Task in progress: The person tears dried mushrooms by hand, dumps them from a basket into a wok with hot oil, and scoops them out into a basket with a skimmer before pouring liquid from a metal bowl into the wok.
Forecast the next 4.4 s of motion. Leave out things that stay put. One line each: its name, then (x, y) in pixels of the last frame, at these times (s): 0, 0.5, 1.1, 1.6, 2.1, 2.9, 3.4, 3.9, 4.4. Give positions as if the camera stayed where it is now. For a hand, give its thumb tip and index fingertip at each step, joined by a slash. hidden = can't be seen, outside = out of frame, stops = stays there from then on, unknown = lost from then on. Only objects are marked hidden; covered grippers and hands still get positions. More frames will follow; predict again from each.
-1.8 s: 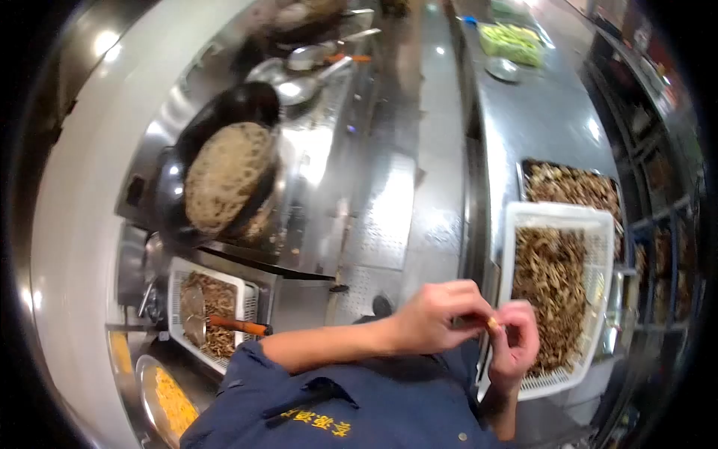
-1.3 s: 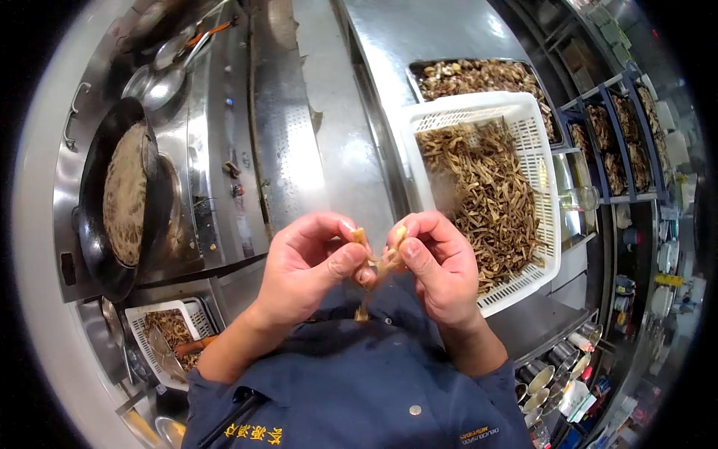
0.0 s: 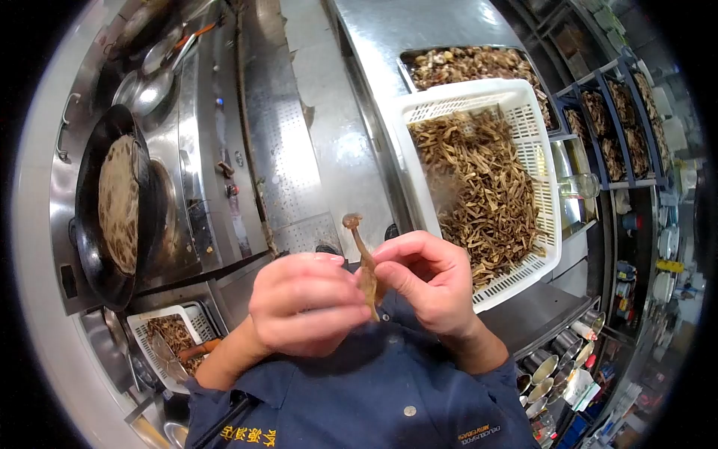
long brown mushroom: (367, 267) (345, 255) (366, 246) (375, 254) (375, 257) (370, 263) (364, 267) (354, 270) (354, 278)
left hand: (361, 311)/(364, 307) (342, 258)/(345, 240) (350, 267)/(353, 254) (353, 264)/(363, 243) (358, 272)/(357, 265) (360, 276)/(360, 268) (346, 272)/(349, 276) (345, 273)/(348, 271) (354, 283)/(358, 279)
right hand: (379, 270)/(375, 255) (366, 266)/(363, 251) (367, 262)/(368, 240) (376, 257)/(379, 248) (377, 256)/(389, 222) (379, 255)/(382, 235) (384, 256)/(389, 229) (378, 269)/(380, 230) (370, 282)/(378, 252)

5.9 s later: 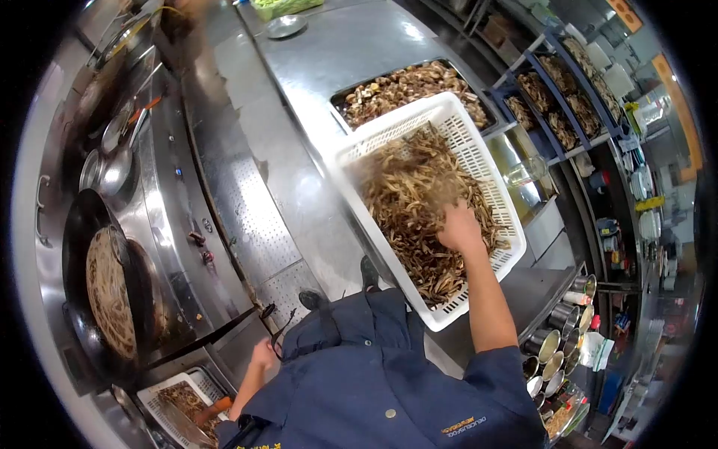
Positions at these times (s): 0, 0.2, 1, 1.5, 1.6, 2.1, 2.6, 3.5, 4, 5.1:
long brown mushroom: hidden hidden (261, 298) (290, 295) (307, 275) hidden hidden hidden hidden hidden
long brown mushroom: hidden hidden hidden hidden hidden hidden (323, 257) (294, 299) (293, 293) hidden
left hand: (273, 347)/(275, 348) (273, 324)/(271, 321) (279, 308)/(276, 278) (302, 308)/(273, 272) (313, 305)/(281, 263) (333, 312)/(330, 290) (316, 303)/(304, 269) (274, 301)/(276, 285) (273, 289)/(270, 271) (369, 258)/(351, 225)
right hand: (443, 239)/(444, 222) (405, 194)/(409, 178) (287, 292)/(284, 283) (307, 305)/(305, 295) (321, 284)/(323, 280) (411, 187)/(415, 185) (331, 263)/(335, 254) (311, 313)/(305, 302) (308, 304)/(304, 293) (442, 188)/(441, 181)

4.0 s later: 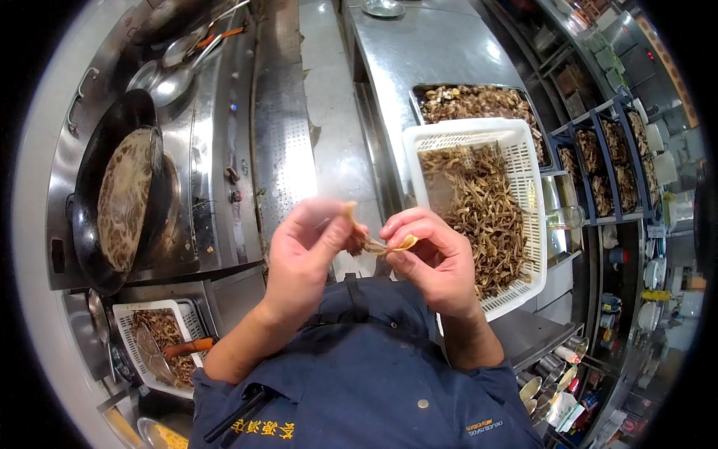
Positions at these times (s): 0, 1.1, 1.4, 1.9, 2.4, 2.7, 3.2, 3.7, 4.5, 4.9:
long brown mushroom: hidden hidden (474, 186) (410, 213) (410, 226) (407, 228) (392, 226) (399, 237) (418, 241) (420, 250)
left hand: (354, 233)/(354, 215) (431, 240)/(417, 205) (415, 255)/(416, 235) (417, 229)/(422, 211) (406, 241)/(410, 227) (399, 246)/(405, 231) (393, 240)/(394, 223) (388, 231)/(386, 218) (393, 245)/(388, 227) (393, 248)/(389, 237)
right hand: (388, 257)/(390, 245) (493, 205)/(494, 198) (475, 191)/(476, 187) (422, 238)/(422, 226) (425, 244)/(431, 234) (414, 254)/(420, 243) (398, 254)/(399, 247) (401, 251)/(407, 244) (424, 253)/(458, 221) (406, 257)/(441, 214)

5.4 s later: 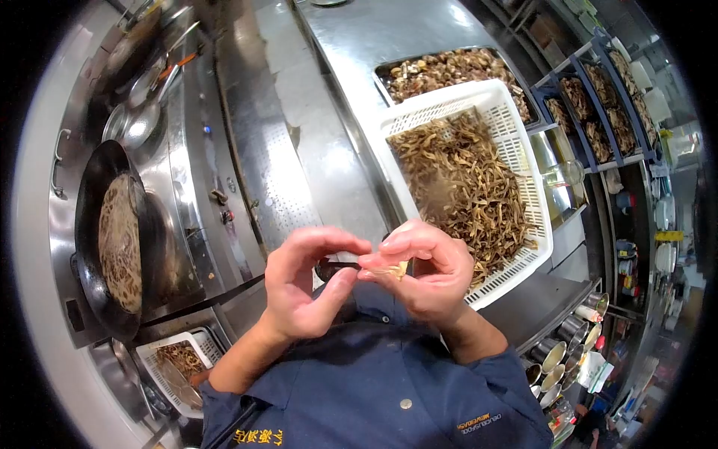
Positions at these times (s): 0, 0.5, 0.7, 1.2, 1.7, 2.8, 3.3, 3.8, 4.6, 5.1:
long brown mushroom: (376, 267) (370, 283) (365, 272) (366, 264) hidden hidden hidden hidden hidden hidden
long brown mushroom: hidden hidden hidden hidden hidden hidden hidden (426, 260) (385, 265) (386, 274)
left hand: (357, 277)/(349, 243) (367, 283)/(374, 268) (368, 278)/(366, 268) (326, 253)/(319, 249) (382, 254)/(382, 248) (404, 274)/(403, 269) (407, 283)/(408, 278) (416, 269)/(417, 249) (383, 266)/(383, 252) (372, 262)/(368, 262)
right hand: (370, 275)/(385, 242) (378, 274)/(374, 252) (376, 277)/(368, 252) (373, 273)/(367, 252) (480, 211)/(484, 196) (513, 214)/(520, 210) (528, 206)/(528, 204) (433, 260)/(432, 251) (396, 275)/(388, 268) (394, 286)/(387, 287)

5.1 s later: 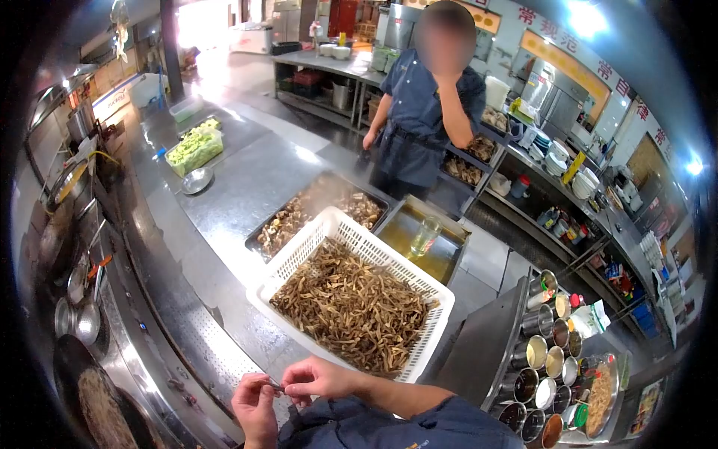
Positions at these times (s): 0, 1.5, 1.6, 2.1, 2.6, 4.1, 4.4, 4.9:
long brown mushroom: (277, 387) (261, 390) (262, 388) hidden hidden (291, 387) (300, 382) (340, 359)
left hand: (262, 382)/(261, 383) (266, 392)/(258, 389) (267, 392)/(258, 388) (257, 392)/(249, 387) (263, 386)/(260, 386) (282, 397)/(282, 392) (290, 393)/(287, 389) (322, 365)/(320, 361)
right hand: (287, 392)/(286, 395) (268, 393)/(258, 373) (267, 396)/(254, 380) (258, 395)/(252, 388) (266, 385)/(265, 379) (299, 381)/(301, 373) (315, 374)/(317, 365) (360, 359)/(355, 352)

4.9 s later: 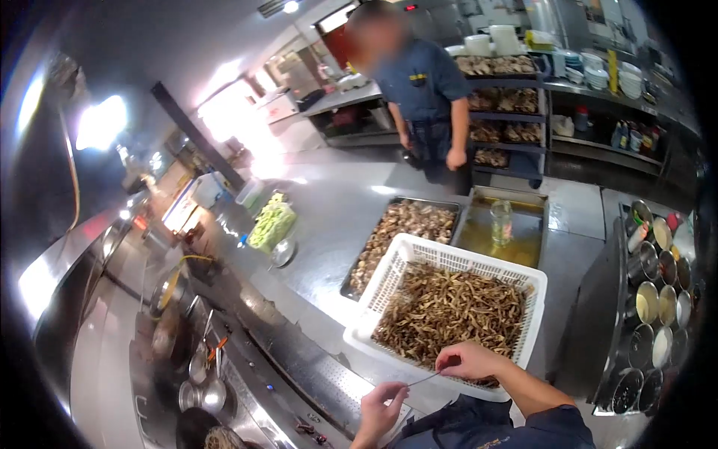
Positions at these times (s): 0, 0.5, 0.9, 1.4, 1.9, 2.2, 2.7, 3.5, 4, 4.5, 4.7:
left hand: (405, 389)/(404, 385) (430, 327)/(429, 323) (444, 330)/(444, 308) (419, 344)/(422, 340) (379, 320)/(378, 317) stops
right hand: (444, 376)/(440, 369) (505, 329)/(509, 313) (506, 333)/(508, 315) (512, 328)/(513, 327) stops

